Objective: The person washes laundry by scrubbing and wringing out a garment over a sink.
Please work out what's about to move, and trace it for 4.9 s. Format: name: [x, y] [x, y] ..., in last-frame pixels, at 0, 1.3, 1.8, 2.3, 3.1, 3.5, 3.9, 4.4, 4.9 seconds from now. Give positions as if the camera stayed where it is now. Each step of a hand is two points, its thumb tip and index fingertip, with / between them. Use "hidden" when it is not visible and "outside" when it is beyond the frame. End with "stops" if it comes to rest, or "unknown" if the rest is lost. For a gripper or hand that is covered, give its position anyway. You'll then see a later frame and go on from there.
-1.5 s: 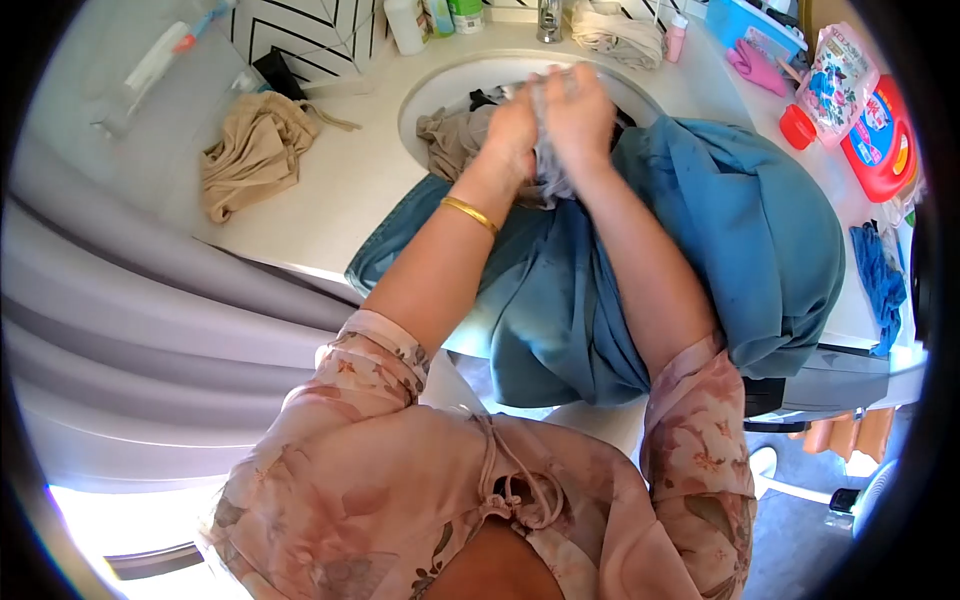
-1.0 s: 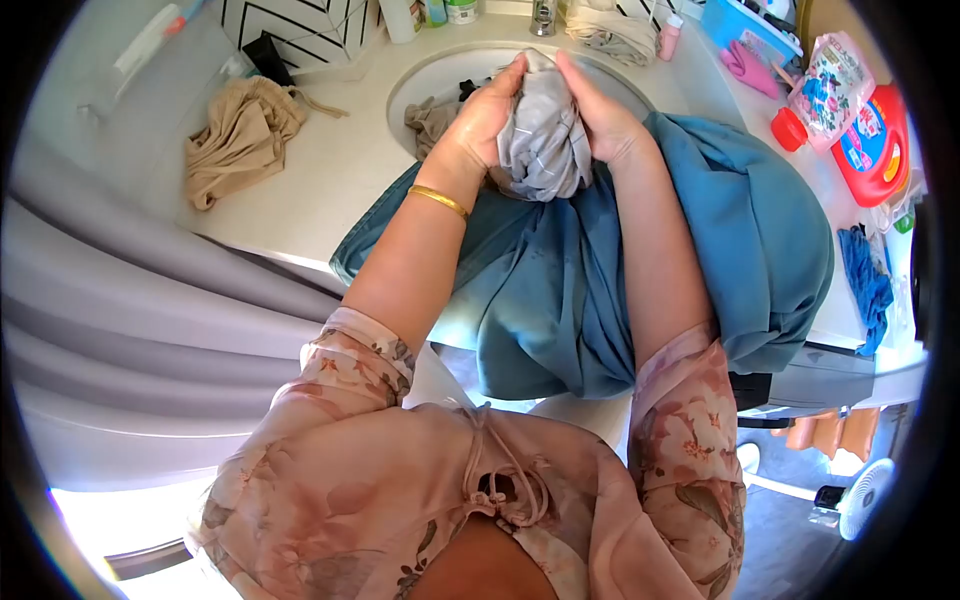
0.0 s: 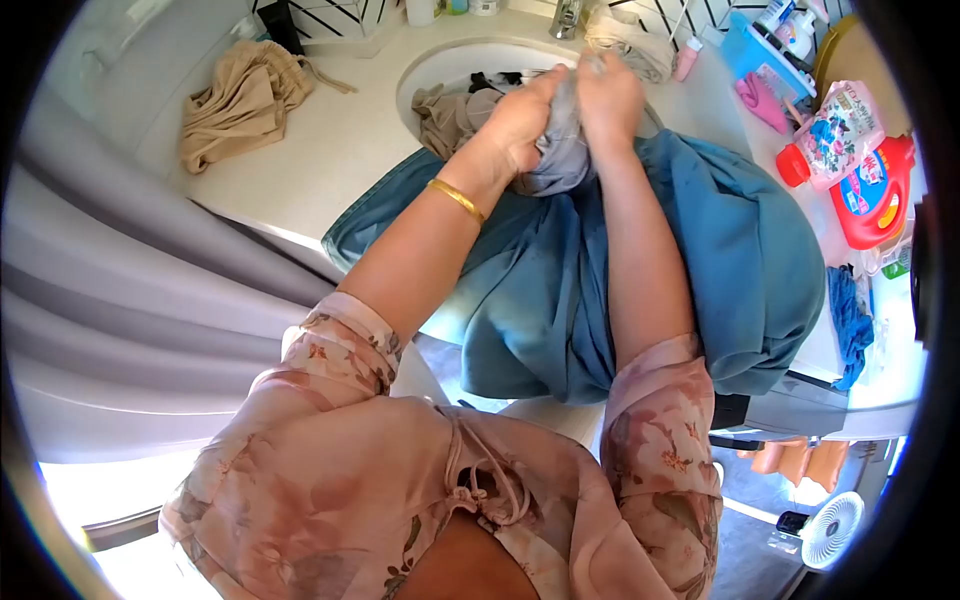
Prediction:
light grey-beige checked garment: [558, 138] [545, 61] [550, 97] [539, 98] [527, 95] [526, 92] [517, 90] [512, 82] [475, 91]
left hand: [556, 66]/[578, 86] [460, 29]/[506, 20] [546, 67]/[570, 63] [505, 45]/[536, 45] [471, 44]/[523, 38] [470, 44]/[516, 35] [456, 41]/[498, 28] [459, 34]/[501, 25] [490, 59]/[506, 62]
right hand: [582, 58]/[587, 63] [657, 52]/[626, 35] [623, 67]/[621, 65] [691, 37]/[707, 57] [795, 133]/[802, 151] outside/[684, 12] [581, 84]/[575, 100] [521, 139]/[524, 108] [479, 107]/[489, 84]

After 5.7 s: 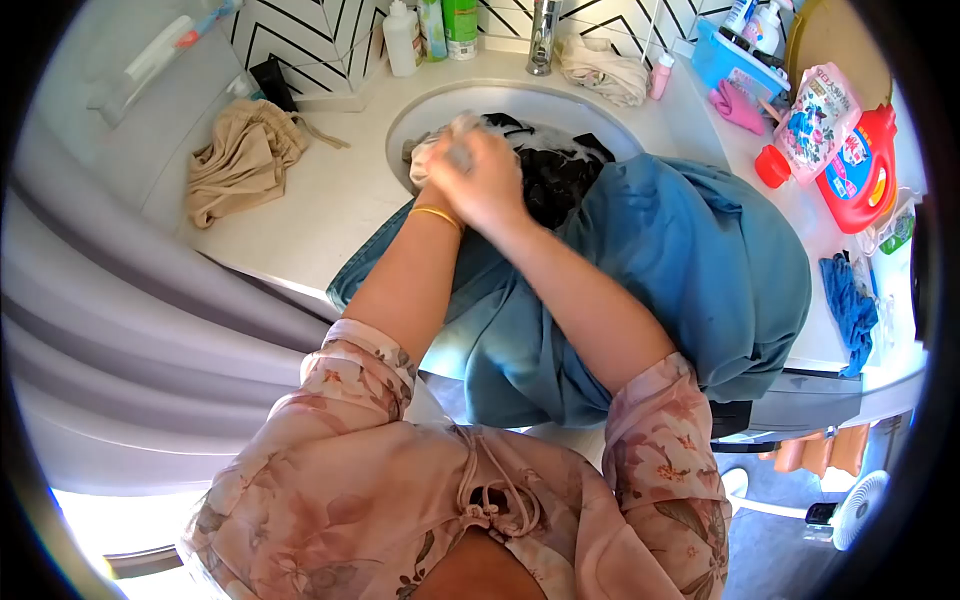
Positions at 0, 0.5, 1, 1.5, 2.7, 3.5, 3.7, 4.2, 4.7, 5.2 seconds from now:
light grey-beige checked garment: [444, 150] [454, 153] [523, 160] [536, 154] [520, 179] [500, 175] [507, 173] [527, 167] [479, 144] [485, 165]
left hand: [477, 122]/[497, 121] [500, 124]/[514, 125] [523, 126]/[535, 129] [512, 98]/[539, 105] [522, 116]/[538, 120] [477, 117]/[489, 112] [512, 120]/[527, 119] [519, 99]/[547, 109] [421, 84]/[454, 71] [492, 116]/[508, 113]
right hand: [480, 127]/[501, 125] [497, 122]/[510, 116] [540, 108]/[552, 109] [552, 112]/[553, 110] [533, 101]/[551, 104] [497, 118]/[509, 97] [525, 92]/[529, 102] [556, 96]/[567, 105] [502, 197]/[516, 183] [499, 118]/[508, 117]

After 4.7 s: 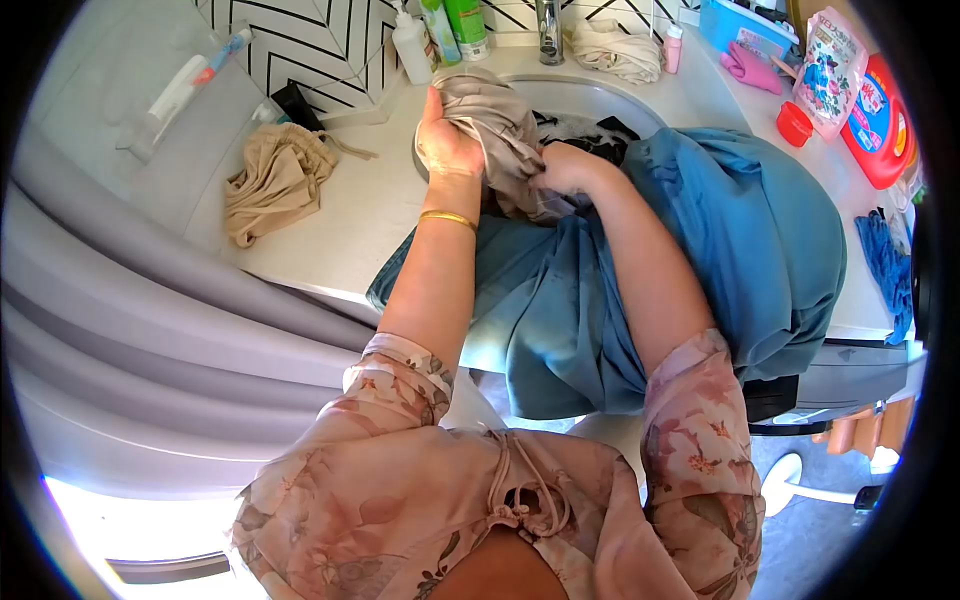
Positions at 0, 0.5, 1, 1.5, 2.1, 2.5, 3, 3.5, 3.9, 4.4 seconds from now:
light grey-beige checked garment: [498, 138] [506, 159] [552, 154] [553, 162] [528, 135] [527, 145] [507, 136] [515, 126] [514, 136] [500, 154]
left hand: [431, 88]/[462, 71] [506, 110]/[522, 105] [528, 96]/[562, 103] [537, 127]/[545, 128] [466, 100]/[487, 85] [457, 100]/[480, 86] [451, 93]/[479, 79] [470, 118]/[488, 112] [505, 110]/[518, 106] [489, 107]/[510, 104]
right hand: [528, 188]/[542, 173] [513, 111]/[522, 108] [558, 91]/[572, 101] [759, 50]/[776, 52] [766, 62]/[790, 72] [506, 95]/[511, 122] [519, 123]/[529, 102] [549, 97]/[544, 94] [534, 107]/[550, 100] [493, 126]/[511, 110]

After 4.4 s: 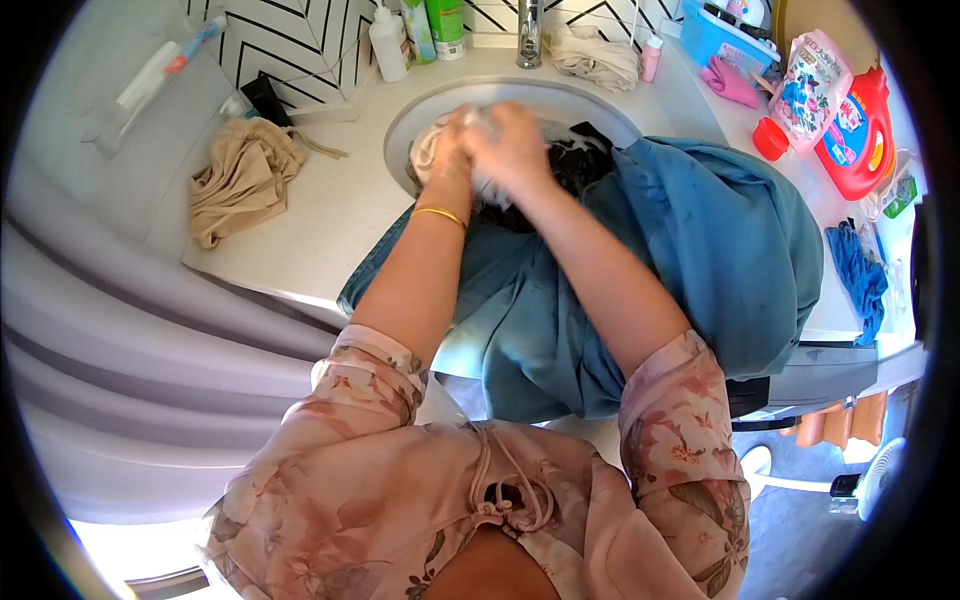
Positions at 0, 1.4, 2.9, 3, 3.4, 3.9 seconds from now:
light grey-beige checked garment: [477, 157] [479, 164] [521, 152] [526, 152] [497, 153] [511, 157]
left hand: [469, 110]/[490, 107] [489, 110]/[504, 105] [485, 89]/[513, 91] [485, 88]/[514, 89] [418, 84]/[446, 73] [485, 134]/[492, 122]
right hand: [473, 129]/[491, 113] [481, 119]/[494, 104] [536, 87]/[552, 87] [547, 87]/[564, 86] [506, 164]/[522, 151] [461, 127]/[475, 113]

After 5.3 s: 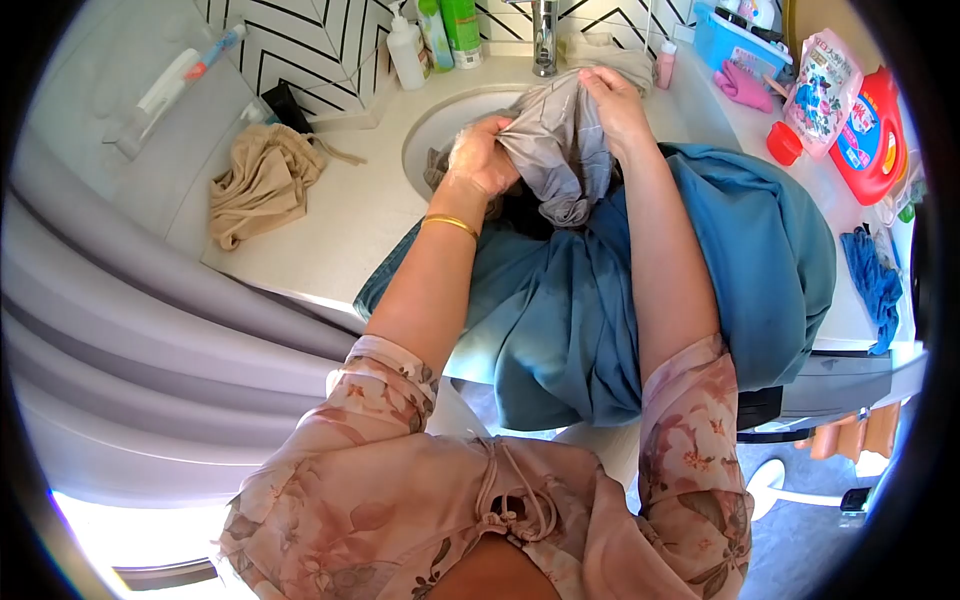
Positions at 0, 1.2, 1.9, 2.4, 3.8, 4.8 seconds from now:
light grey-beige checked garment: [558, 147] [485, 166] [537, 159] [537, 162] [511, 149] [490, 165]
left hand: [499, 110]/[532, 111] [474, 112]/[491, 106] [508, 99]/[533, 99] [484, 101]/[513, 97] [454, 93]/[481, 86] [502, 132]/[521, 125]
right hand: [582, 71]/[576, 75] [498, 112]/[505, 94] [559, 108]/[568, 106] [760, 115]/[782, 116] [526, 139]/[543, 131] [534, 94]/[544, 105]

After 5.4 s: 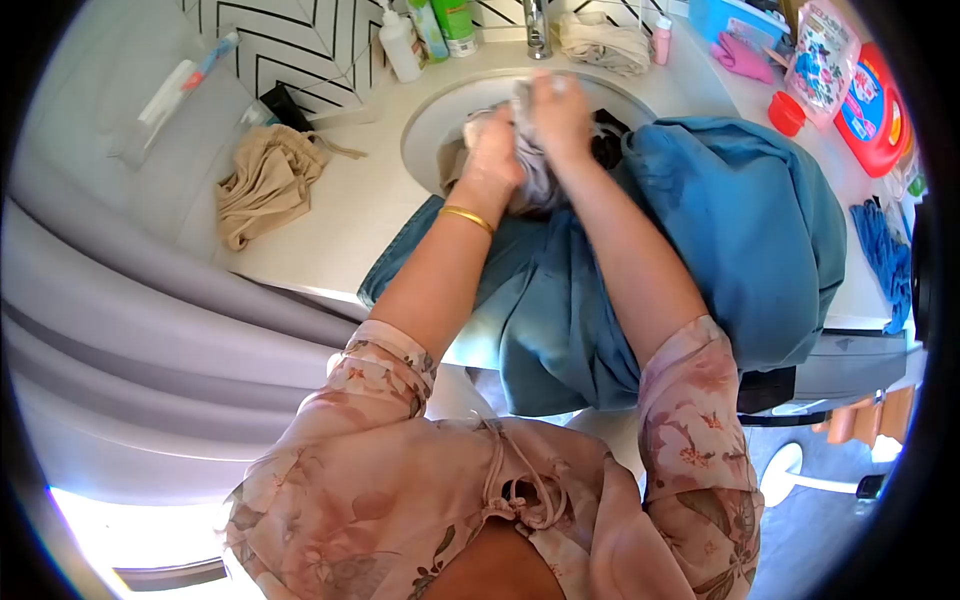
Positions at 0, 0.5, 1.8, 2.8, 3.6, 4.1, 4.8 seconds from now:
light grey-beige checked garment: [526, 150] [528, 136] [495, 157] [493, 157] [491, 141] [513, 143] [512, 140]
left hand: [516, 103]/[544, 103] [474, 79]/[506, 75] [491, 94]/[511, 88] [432, 114]/[452, 99] [483, 96]/[493, 103] [439, 72]/[480, 71] [444, 104]/[481, 98]
right hand: [533, 80]/[540, 90] [567, 69]/[576, 81] [486, 114]/[492, 101] [454, 135]/[458, 123] [498, 107]/[517, 88] [537, 102]/[534, 104] [496, 77]/[494, 64]

